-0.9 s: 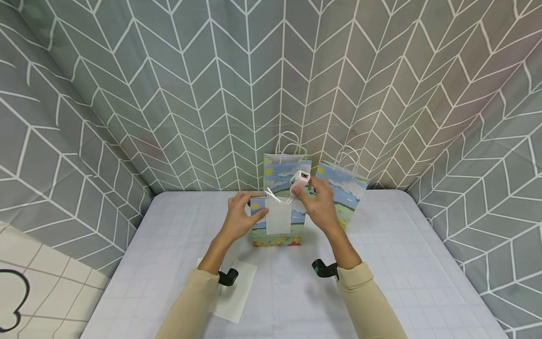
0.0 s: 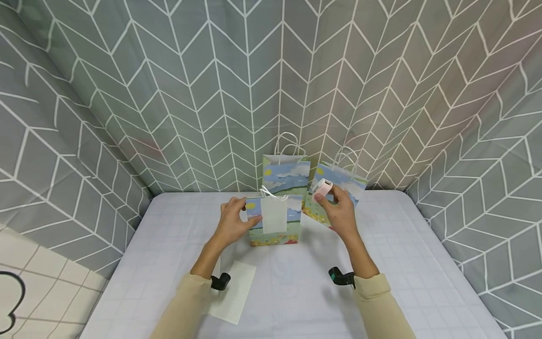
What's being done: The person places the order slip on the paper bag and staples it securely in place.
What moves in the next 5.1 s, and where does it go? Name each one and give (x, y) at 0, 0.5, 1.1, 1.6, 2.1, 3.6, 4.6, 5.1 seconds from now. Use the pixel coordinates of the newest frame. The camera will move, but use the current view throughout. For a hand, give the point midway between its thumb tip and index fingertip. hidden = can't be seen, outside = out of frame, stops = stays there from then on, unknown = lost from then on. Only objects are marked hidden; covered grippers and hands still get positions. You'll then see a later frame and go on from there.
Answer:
landscape-print paper bag with stapled slip: (274, 220) (272, 220) (262, 217) (252, 214) (245, 213) (209, 203) stops
small pink stapler: (322, 188) (318, 206) (318, 225) (334, 240) (351, 246) (367, 248) stops
left hand: (252, 219) (249, 219) (239, 217) (231, 214) (222, 211) (183, 203) (175, 196) (187, 199)
right hand: (316, 195) (315, 205) (315, 226) (331, 240) (350, 246) (375, 249) (373, 237) (368, 224)

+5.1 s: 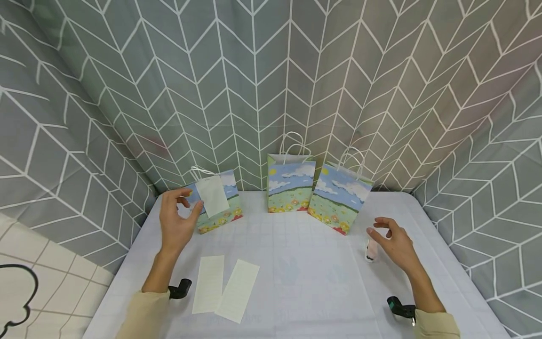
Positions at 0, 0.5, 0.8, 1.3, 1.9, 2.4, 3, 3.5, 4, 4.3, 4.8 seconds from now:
landscape-print paper bag: (340, 199) (340, 199) (340, 199) (340, 199) (338, 200) (338, 201) (339, 202) (338, 203) (336, 205) stops
left hand: (191, 197) (224, 225) (233, 249) (237, 269) (237, 275) (238, 279) (240, 279) (240, 278) (238, 283) (240, 285) (247, 285)
right hand: (373, 225) (367, 218) (363, 214) (361, 205) (359, 206) (357, 208) (357, 209) (357, 211) (356, 213) stops

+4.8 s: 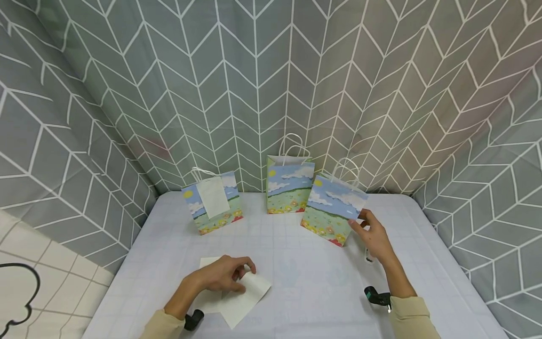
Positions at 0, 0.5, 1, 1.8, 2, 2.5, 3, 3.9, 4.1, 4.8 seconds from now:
landscape-print paper bag: (334, 210) (331, 212) (326, 216) (313, 221) (310, 221) (299, 221) (294, 224) (289, 231) stops
white paper order slip: (245, 297) (249, 287) (252, 275) (269, 262) (275, 255) (292, 239) (293, 227) (287, 225) stops
left hand: (247, 286) (253, 272) (255, 263) (266, 253) (269, 249) (279, 238) (279, 226) (274, 218) stops
right hand: (353, 217) (351, 219) (346, 223) (334, 227) (330, 227) (319, 227) (313, 228) (309, 230) (308, 230) (306, 226)

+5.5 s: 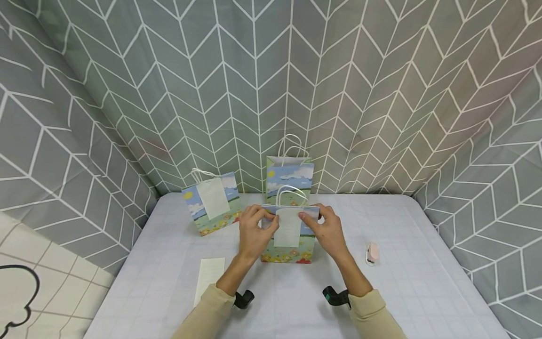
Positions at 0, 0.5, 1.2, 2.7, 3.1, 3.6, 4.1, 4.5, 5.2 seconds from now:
right hand: (300, 215) (300, 216) (299, 216) (308, 218) (323, 225) (358, 236) (373, 247) (374, 253) (373, 253)

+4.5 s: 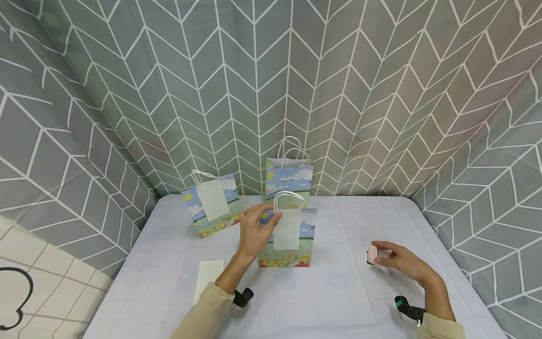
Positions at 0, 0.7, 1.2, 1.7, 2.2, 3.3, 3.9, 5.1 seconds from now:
small pink stapler: (372, 253) (372, 254) (372, 256) (372, 255) (360, 249) (331, 205) (318, 188) (292, 200)
right hand: (374, 254) (373, 255) (373, 257) (373, 257) (361, 250) (330, 208) (318, 191) (291, 201)

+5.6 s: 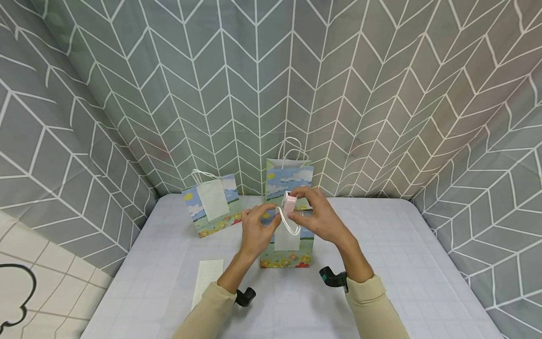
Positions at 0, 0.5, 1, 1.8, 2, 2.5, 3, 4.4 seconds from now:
left hand: (279, 212) (279, 212) (279, 212) (280, 213) (280, 213) (281, 213) (285, 216) (287, 219)

